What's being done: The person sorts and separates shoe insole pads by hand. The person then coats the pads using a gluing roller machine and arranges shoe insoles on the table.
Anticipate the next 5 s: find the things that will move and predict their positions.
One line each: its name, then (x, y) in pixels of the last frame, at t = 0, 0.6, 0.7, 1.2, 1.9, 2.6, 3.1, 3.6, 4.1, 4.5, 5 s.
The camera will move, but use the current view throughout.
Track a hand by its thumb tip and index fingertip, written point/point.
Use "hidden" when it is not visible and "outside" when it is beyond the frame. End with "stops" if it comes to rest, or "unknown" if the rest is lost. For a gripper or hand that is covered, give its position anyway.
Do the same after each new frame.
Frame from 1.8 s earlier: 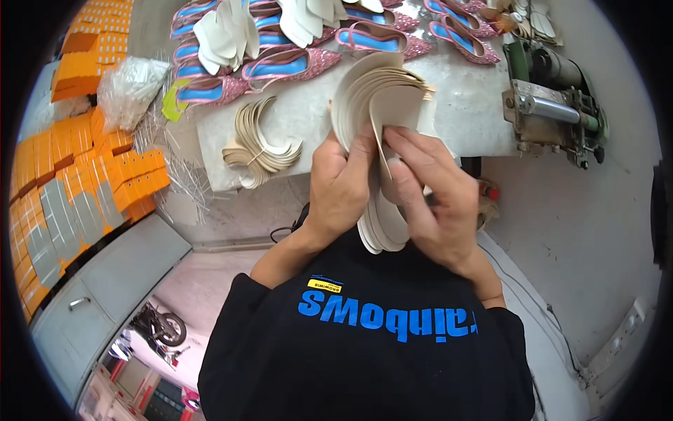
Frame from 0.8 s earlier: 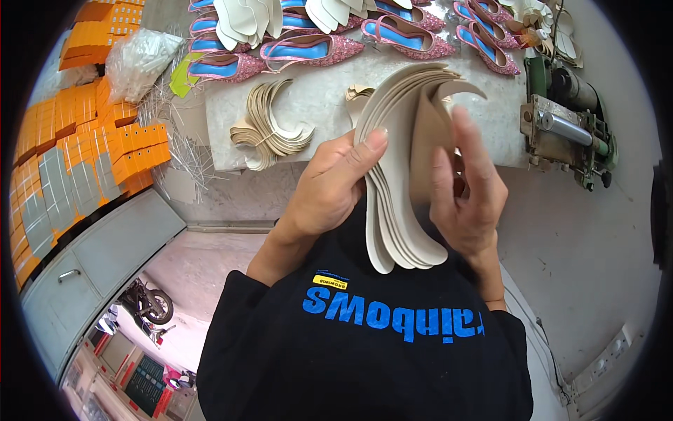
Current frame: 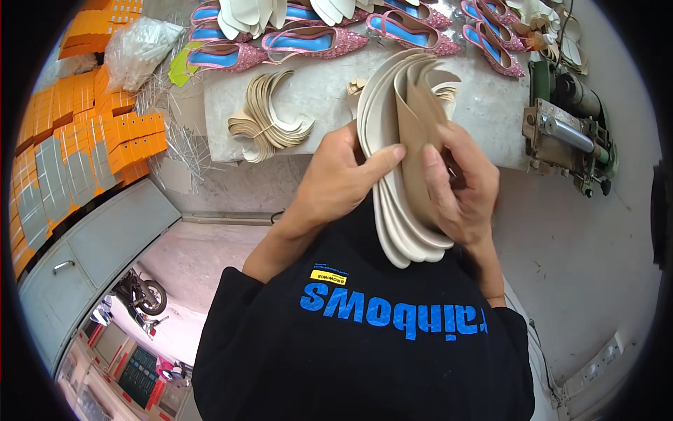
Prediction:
large stack of cream insole pads: (408, 158) (440, 153) (445, 118) (394, 133) (370, 117) (383, 119) (392, 140) (370, 128) (286, 96) (275, 76) (314, 95)
rubber-banded bundle of insole pads: (266, 121) (266, 121) (266, 121) (266, 121) (266, 121) (266, 121) (274, 116) (275, 108) (273, 112) (251, 111) (298, 131)
left hand: (398, 144)/(404, 133) (304, 116)/(306, 112) (342, 104)/(329, 91) (368, 90)/(358, 82) (349, 101)/(349, 102) (258, 128)/(249, 134) (270, 128)/(268, 125) (288, 126)/(254, 115) (291, 133)/(268, 115) (294, 120)/(254, 91) (315, 135)/(315, 120)
right hand: (422, 160)/(429, 129) (465, 128)/(443, 110) (453, 119)/(437, 96) (387, 123)/(411, 118) (373, 113)/(391, 108) (387, 128)/(395, 96) (398, 131)/(382, 110) (373, 115)/(360, 86) (291, 102)/(296, 84) (275, 101)/(285, 89) (324, 119)/(337, 106)

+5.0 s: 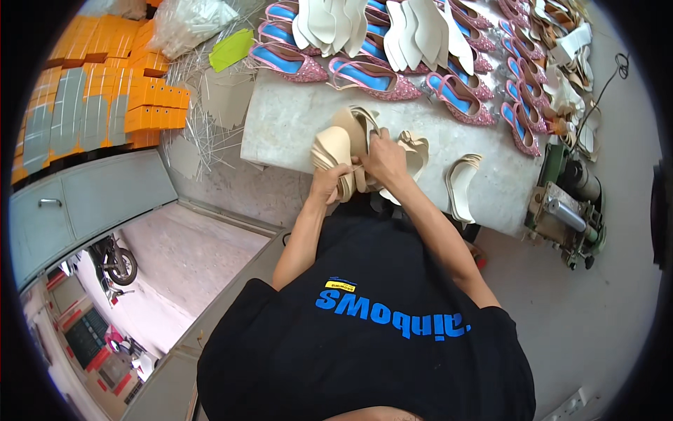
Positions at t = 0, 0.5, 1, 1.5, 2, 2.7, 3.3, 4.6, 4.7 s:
large stack of cream insole pads: (357, 129) (363, 138) (361, 149) (362, 150) (360, 147) (359, 156) (358, 154) hidden hidden
rubber-banded bundle of insole pads: (334, 158) (339, 156) (327, 153) (319, 148) (317, 141) (323, 146) (315, 155) (397, 132) (431, 134)
left hand: (349, 166)/(352, 152) (361, 165)/(364, 150) (341, 167)/(337, 170) (326, 169)/(334, 163) (328, 161)/(331, 149) (345, 162)/(341, 152) (329, 164)/(332, 149) (407, 147)/(403, 129) (435, 144)/(429, 124)
right hand: (361, 154)/(375, 146) (357, 135)/(369, 116) (346, 142)/(354, 144) (346, 144)/(348, 143) (340, 144)/(347, 147) (344, 141)/(338, 160) (337, 147)/(345, 159) (397, 178)/(447, 123) (441, 161)/(475, 126)

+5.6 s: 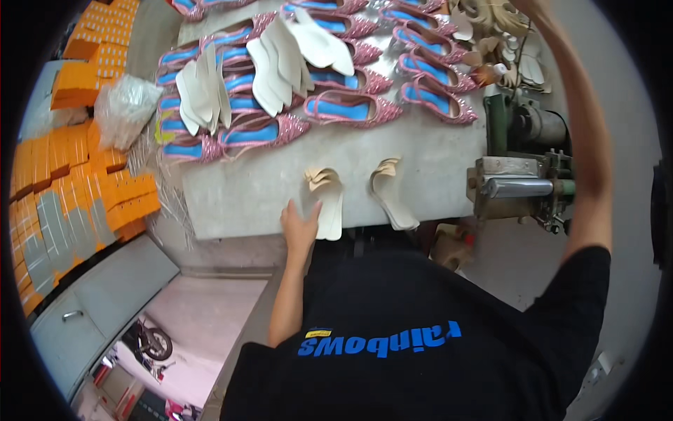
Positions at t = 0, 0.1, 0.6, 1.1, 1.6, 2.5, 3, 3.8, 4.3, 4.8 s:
small stack of curled insole pads: (327, 200) (327, 200) (344, 182) (385, 246) (558, 322) (533, 297) (538, 310) (575, 285) (559, 309) (541, 286)
small stack of cream insole pads: (390, 195) (390, 195) (390, 182) (420, 225) (522, 299) (519, 298) (521, 310) (553, 272) (538, 302) hidden
left hand: (319, 208)/(291, 203) (335, 202)/(301, 191) (353, 189)/(328, 153) (398, 255)/(414, 169) (498, 358)/(541, 235) (507, 321)/(530, 271) (511, 322)/(527, 295) (568, 277)/(573, 250) (540, 303)/(532, 295) (532, 261)/(540, 258)
right hand: outside (510, 57)/(510, 36) (385, 189)/(399, 181) (421, 246)/(468, 220) (478, 316)/(553, 273) (491, 318)/(505, 295) (494, 336)/(520, 295) (513, 312)/(528, 283) (507, 322)/(528, 285) (510, 300)/(526, 283)

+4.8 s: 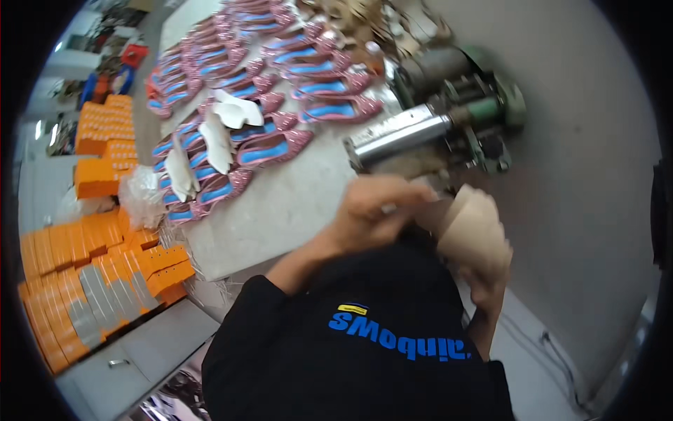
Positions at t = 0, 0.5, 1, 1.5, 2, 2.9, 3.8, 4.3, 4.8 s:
small stack of curled insole pads: (471, 232) (451, 206) (471, 227) (483, 254) (456, 266) (470, 214) (483, 245) (466, 217) (454, 203)
single beige insole pad: (433, 213) (417, 183) (377, 85) (417, 183) stops
single beige insole pad: hidden hidden hidden hidden hidden (377, 116) (394, 188) hidden hidden
single beige insole pad: hidden hidden hidden hidden hidden hidden hidden (410, 202) (405, 139)
left hand: (419, 204)/(427, 195) (376, 107)/(373, 106) (346, 59)/(349, 48) (404, 184)/(407, 171) (418, 230)/(442, 233) (359, 84)/(363, 74) (380, 200)/(379, 191) (400, 177)/(406, 169) (389, 111)/(382, 122)
right hand: (464, 267)/(477, 240) (449, 221)/(455, 205) (474, 241)/(489, 216) (489, 268)/(500, 246) (466, 286)/(470, 248) (467, 235)/(475, 210) (487, 266)/(494, 237) (457, 254)/(474, 211) (447, 226)/(459, 203)

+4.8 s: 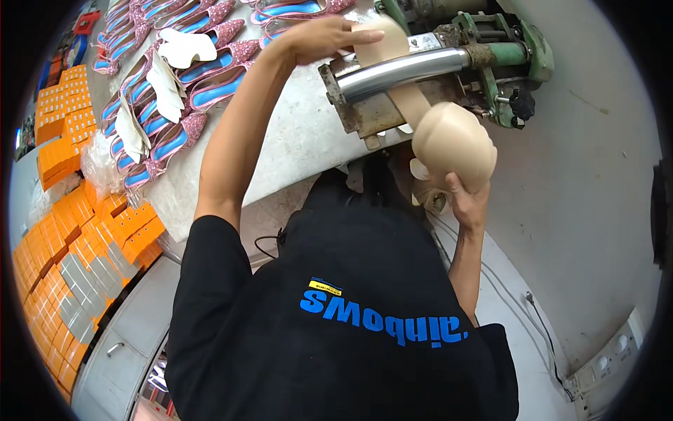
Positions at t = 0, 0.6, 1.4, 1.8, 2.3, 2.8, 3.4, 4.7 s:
small stack of curled insole pads: (452, 147) (477, 184) (475, 198) (446, 139) (480, 182) (463, 180) (448, 225) (458, 225)
single beige insole pad: (394, 65) (329, 91) (328, 110) stops
single beige insole pad: hidden hidden (423, 182) (400, 109) (340, 108) (299, 111) stops
left hand: (378, 30)/(366, 43) (324, 115)/(332, 111) (416, 165)/(427, 149) (357, 33)/(350, 28) (254, 23)/(247, 6) (298, 143)/(303, 137) (410, 249)/(437, 185) (378, 145)/(384, 114)
right hand: (444, 175)/(456, 148) (492, 205)/(492, 178) (457, 238)/(482, 172) (438, 162)/(441, 149) (486, 201)/(484, 173) (474, 196)/(468, 167) (417, 255)/(429, 188) (442, 250)/(448, 240)

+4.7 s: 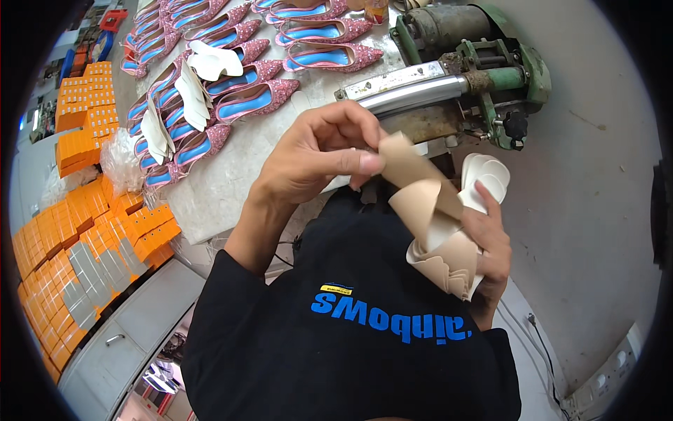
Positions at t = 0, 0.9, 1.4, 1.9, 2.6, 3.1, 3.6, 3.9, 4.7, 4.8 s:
small stack of curled insole pads: (452, 237) (448, 259) (450, 178) (476, 186) (466, 200) (463, 222) (450, 152) (474, 188) (458, 227) (445, 241)
single beige insole pad: (415, 171) (420, 215) (419, 151) (378, 41) (286, 141) stops
single beige insole pad: hidden hidden hidden hidden hidden (402, 207) (413, 122) (374, 49) (411, 150) (411, 150)
left hand: (377, 161)/(384, 136) (384, 192)/(377, 174) (402, 88)/(405, 67) (353, 26)/(358, 14) (299, 171)/(297, 162) (400, 185)/(409, 175) (393, 62)/(381, 57) (359, 14)/outside (409, 190)/(418, 193) (417, 190)/(442, 193)
right hand: (437, 260)/(442, 251) (439, 283)/(434, 277) (436, 195)/(448, 164) (462, 217)/(476, 185) (479, 234)/(487, 197) (435, 256)/(447, 222) (440, 175)/(442, 165) (461, 206)/(465, 195) (451, 251)/(461, 231) (437, 272)/(448, 250)

